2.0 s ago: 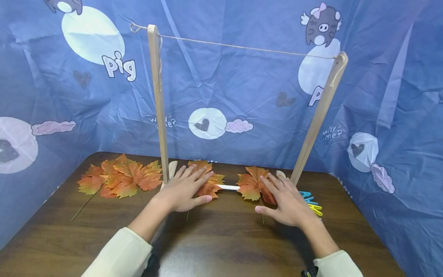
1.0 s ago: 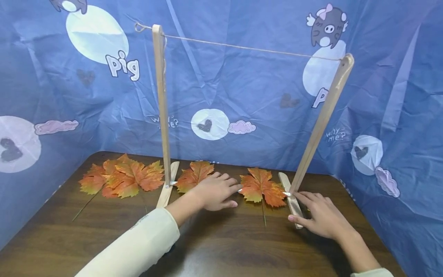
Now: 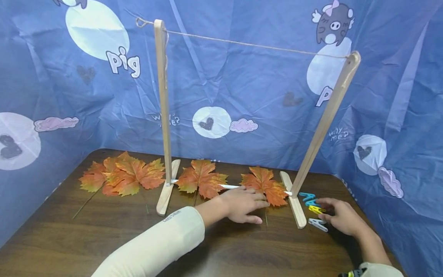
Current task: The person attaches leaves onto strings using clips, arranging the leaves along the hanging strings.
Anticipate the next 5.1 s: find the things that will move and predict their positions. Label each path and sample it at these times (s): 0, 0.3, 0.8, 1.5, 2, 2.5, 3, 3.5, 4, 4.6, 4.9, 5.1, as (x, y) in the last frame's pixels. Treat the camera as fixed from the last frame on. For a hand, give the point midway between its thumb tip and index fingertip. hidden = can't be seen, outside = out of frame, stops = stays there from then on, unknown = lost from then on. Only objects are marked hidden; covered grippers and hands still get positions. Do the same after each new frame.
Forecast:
orange maple leaf: (264, 185) (264, 185) (264, 184) (262, 180) (264, 172) (265, 156) (260, 161) (253, 162) (262, 156) (274, 143) (280, 140) (283, 136)
yellow clothespin: (315, 209) (317, 210) (318, 209) (321, 198) (329, 175) (341, 147) (340, 126) (327, 105) (319, 77) (318, 44) (322, 35) (325, 31)
left hand: (262, 209) (264, 212) (264, 216) (266, 206) (269, 197) (273, 173) (269, 151) (266, 133) (270, 119) (282, 106) (289, 100) (293, 96)
right hand: (310, 206) (312, 208) (312, 209) (315, 196) (324, 173) (334, 147) (335, 125) (321, 103) (313, 76) (312, 41) (314, 31) (318, 26)

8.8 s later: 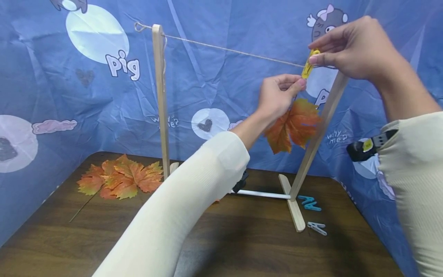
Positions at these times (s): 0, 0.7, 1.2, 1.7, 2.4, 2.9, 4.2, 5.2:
orange maple leaf: (214, 200) (214, 200) (214, 200) (214, 200) (214, 200) (214, 200) (214, 200) (200, 181)
left hand: (299, 84) (296, 84) (278, 88) (251, 98) (214, 129) (205, 150) (193, 204) (194, 209)
right hand: (304, 58) (307, 57) (309, 54) (324, 45) (365, 65) (351, 109) (305, 194) (303, 203)

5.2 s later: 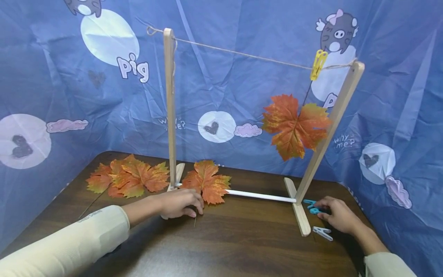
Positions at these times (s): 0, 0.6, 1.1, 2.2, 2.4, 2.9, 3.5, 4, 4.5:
orange maple leaf: (206, 182) (205, 181) (204, 179) (216, 172) (220, 169) (230, 170) (230, 168) (228, 176) (239, 168)
light blue clothespin: (316, 211) (318, 212) (317, 207) (304, 188) (299, 182) (292, 177) (291, 156) (295, 130) (298, 99)
left hand: (199, 211) (204, 208) (210, 205) (218, 186) (219, 183) (224, 175) (231, 168) (238, 153) (249, 142)
right hand: (308, 207) (311, 211) (312, 206) (298, 188) (293, 182) (286, 171) (287, 154) (292, 125) (293, 95)

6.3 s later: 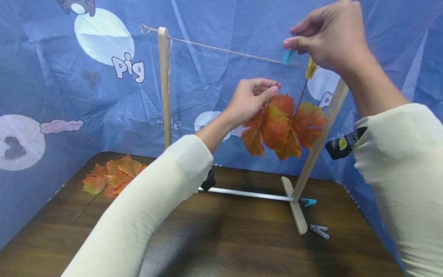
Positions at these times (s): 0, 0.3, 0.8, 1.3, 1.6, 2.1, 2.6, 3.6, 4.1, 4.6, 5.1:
light blue clothespin: (289, 54) (286, 59) (284, 63) (283, 67) (283, 68) (282, 69) (282, 69) (284, 63) stops
left hand: (274, 91) (275, 88) (274, 85) (275, 84) (276, 84) (276, 84) (275, 85) (264, 90) (244, 113) (242, 153) (248, 191)
right hand: (283, 44) (281, 47) (279, 53) (278, 57) (277, 56) (277, 56) (278, 54) (292, 51) (311, 71) (308, 90) (296, 86)

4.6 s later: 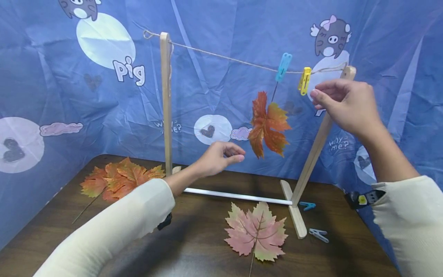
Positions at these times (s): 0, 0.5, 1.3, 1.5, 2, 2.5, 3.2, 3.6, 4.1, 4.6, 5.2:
yellow clothespin: (305, 81) (305, 79) (301, 80) (301, 86) (307, 81) (308, 73) (296, 75) (292, 84) (299, 82) (301, 81) (294, 84)
left hand: (241, 156) (247, 194) (245, 238) (249, 253) (248, 266) (247, 264) (251, 267) stops
right hand: (306, 94) (295, 90) (291, 92) (292, 98) (295, 94) (297, 86) (287, 89) (284, 95) (290, 95) (292, 94) (286, 96)

